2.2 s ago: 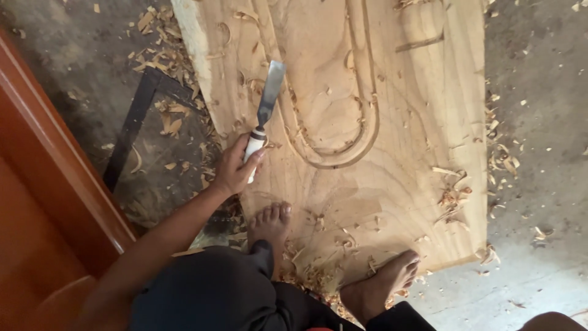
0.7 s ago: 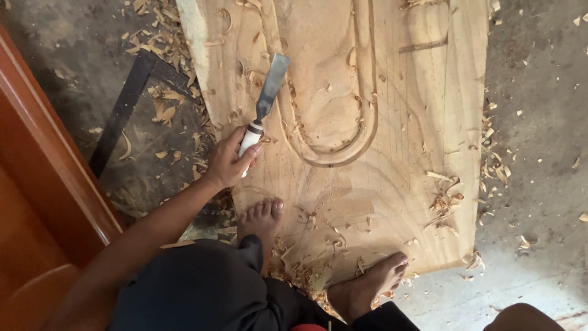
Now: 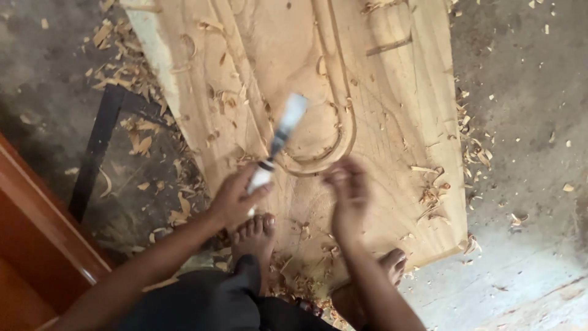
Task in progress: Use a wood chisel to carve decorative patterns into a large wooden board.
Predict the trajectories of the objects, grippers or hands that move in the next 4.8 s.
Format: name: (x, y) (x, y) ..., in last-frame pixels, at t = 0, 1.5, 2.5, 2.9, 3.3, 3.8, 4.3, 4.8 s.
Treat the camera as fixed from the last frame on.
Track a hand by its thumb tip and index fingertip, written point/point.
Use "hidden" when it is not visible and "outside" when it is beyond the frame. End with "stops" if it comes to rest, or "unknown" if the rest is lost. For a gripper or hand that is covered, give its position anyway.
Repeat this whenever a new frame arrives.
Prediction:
wood chisel with white handle: (272, 157) (278, 177) (283, 177) (276, 170) (283, 177) (305, 183) (276, 173) (275, 167)
left hand: (270, 182)/(268, 164) (263, 190)/(268, 176) (266, 188)/(282, 173) (253, 179)/(259, 168) (259, 189)/(267, 178) (286, 198)/(292, 176) (254, 179)/(267, 166) (249, 172)/(258, 164)
right hand: (356, 182)/(349, 167) (321, 167)/(310, 176) (329, 171)/(318, 182) (319, 167)/(308, 176) (325, 164)/(315, 174) (340, 160)/(331, 168) (320, 168)/(308, 177) (318, 164)/(307, 172)

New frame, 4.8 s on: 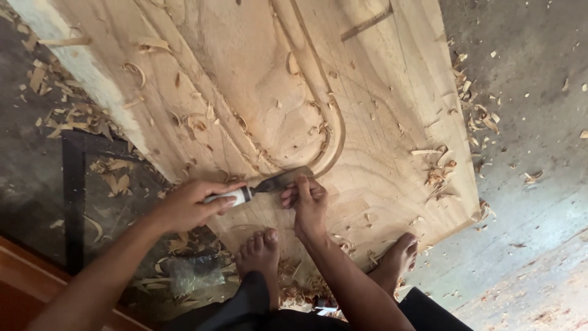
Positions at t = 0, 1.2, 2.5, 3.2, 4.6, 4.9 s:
wood chisel with white handle: (255, 189) (267, 199) (259, 196) (285, 212) (288, 204) (300, 208)
left hand: (229, 203)/(238, 190) (247, 220)/(257, 201) (239, 224)/(248, 194) (261, 228)/(271, 206) (271, 224)/(278, 205) (278, 225)/(286, 195)
right hand: (301, 175)/(291, 186) (309, 178)/(298, 191) (280, 187)/(272, 195) (323, 190)/(312, 188) (324, 169)/(316, 181) (342, 178)/(331, 188)

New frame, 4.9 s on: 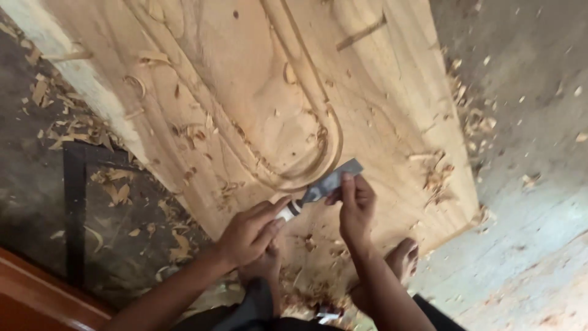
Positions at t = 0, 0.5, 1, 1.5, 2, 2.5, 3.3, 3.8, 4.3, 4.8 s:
wood chisel with white handle: (302, 200) (312, 191) (346, 193) (280, 222) (281, 219) (282, 223) (293, 216) (308, 203) (289, 223) (289, 218)
left hand: (280, 217)/(288, 187) (292, 231)/(291, 195) (295, 187)/(300, 178) (304, 189)/(295, 190) (308, 182)/(300, 183) (304, 190)/(297, 188) (315, 179)/(308, 179) (317, 170)/(319, 178) (313, 183)/(300, 187) (314, 180)/(303, 182)
right hand: (345, 171)/(334, 181) (301, 210)/(304, 190) (339, 203)/(340, 188) (280, 226)/(275, 215) (281, 221)/(279, 206) (278, 228)/(276, 216) (289, 217)/(287, 204) (298, 213)/(297, 201) (286, 222)/(282, 213) (286, 219)/(281, 216)

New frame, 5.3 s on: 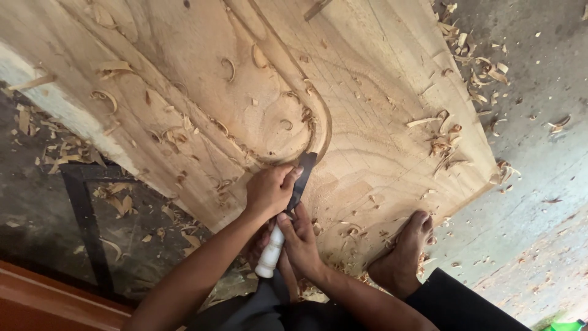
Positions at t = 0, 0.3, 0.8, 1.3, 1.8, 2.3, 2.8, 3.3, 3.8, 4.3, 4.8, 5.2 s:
wood chisel with white handle: (288, 211) (293, 208) (302, 216) (282, 224) (283, 227) (285, 222) (289, 219) (291, 218) (293, 216) (294, 212) (301, 200) (325, 191)
left hand: (300, 168)/(294, 172) (304, 160)/(299, 168) (302, 170)/(299, 176) (300, 185)/(287, 189) (299, 185)/(285, 191) (304, 182)/(294, 188) (307, 179)/(294, 186) (305, 175)/(300, 181) (308, 175)/(297, 181) (308, 169)/(295, 177) (307, 159)/(295, 170) (305, 162)/(306, 155)
right hand: (281, 215)/(279, 205) (288, 207)/(285, 195) (301, 221)/(296, 210) (284, 220)/(276, 214) (283, 223)/(277, 213) (286, 218)/(280, 214) (288, 215)/(283, 213) (289, 217)/(284, 211) (291, 212)/(287, 207) (291, 206)/(288, 202) (298, 194)/(294, 191) (318, 194)/(328, 167)

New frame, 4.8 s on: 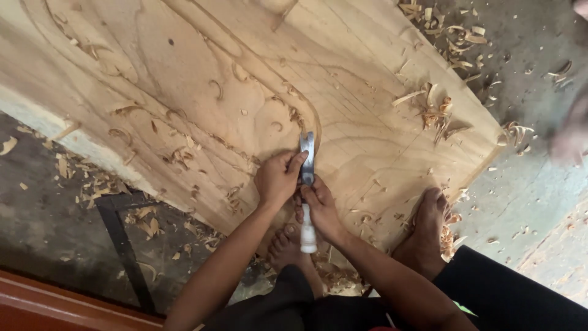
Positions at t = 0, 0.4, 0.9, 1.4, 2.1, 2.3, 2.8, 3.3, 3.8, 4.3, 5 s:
wood chisel with white handle: (307, 189) (327, 177) (291, 208) (289, 206) (319, 190) (294, 210) (280, 207) (289, 201) (300, 196) (326, 179) (287, 201)
left hand: (304, 150)/(297, 163) (296, 150)/(297, 144) (305, 171)/(296, 180) (307, 166)/(299, 169) (312, 152)/(305, 142) (297, 162)/(286, 160) (301, 181)/(286, 181) (308, 174)/(293, 176) (314, 168)/(300, 170) (303, 131)/(293, 119) (304, 180)/(285, 185)
right hand: (303, 185)/(299, 183) (319, 181)/(326, 154) (289, 209)/(302, 181) (286, 205)/(304, 177) (313, 196)/(333, 163) (291, 212)/(309, 183) (277, 206)/(297, 181) (284, 204)/(305, 176) (296, 199)/(310, 167) (317, 188)/(337, 154) (282, 203)/(300, 176)

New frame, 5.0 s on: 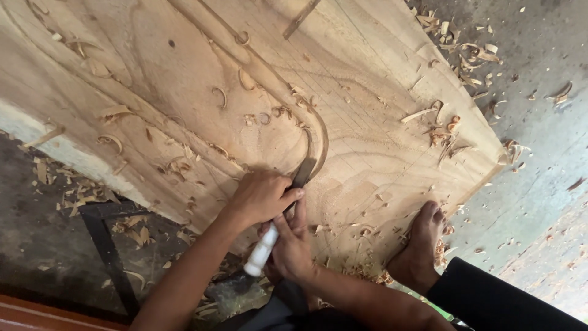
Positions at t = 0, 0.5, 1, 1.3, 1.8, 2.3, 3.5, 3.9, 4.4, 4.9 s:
wood chisel with white handle: (282, 215) (293, 209) (306, 166) (294, 211) (290, 220) (293, 215) (291, 228) (294, 219) (304, 203) (300, 195)
left hand: (301, 194)/(281, 198) (308, 185)/(291, 191) (308, 160)/(311, 166) (298, 179)/(292, 185) (304, 180)/(292, 189) (303, 171)/(294, 180) (304, 187)/(286, 196) (305, 178)/(292, 184) (308, 163)/(295, 172) (291, 153)/(295, 163)
right hand: (277, 218)/(296, 189) (287, 213)/(302, 182) (297, 179)/(296, 150) (286, 215)/(291, 183) (287, 222)/(298, 191) (292, 216)/(305, 183) (290, 227)/(295, 196) (292, 219)/(299, 188) (302, 207)/(306, 171) (293, 202)/(290, 165)

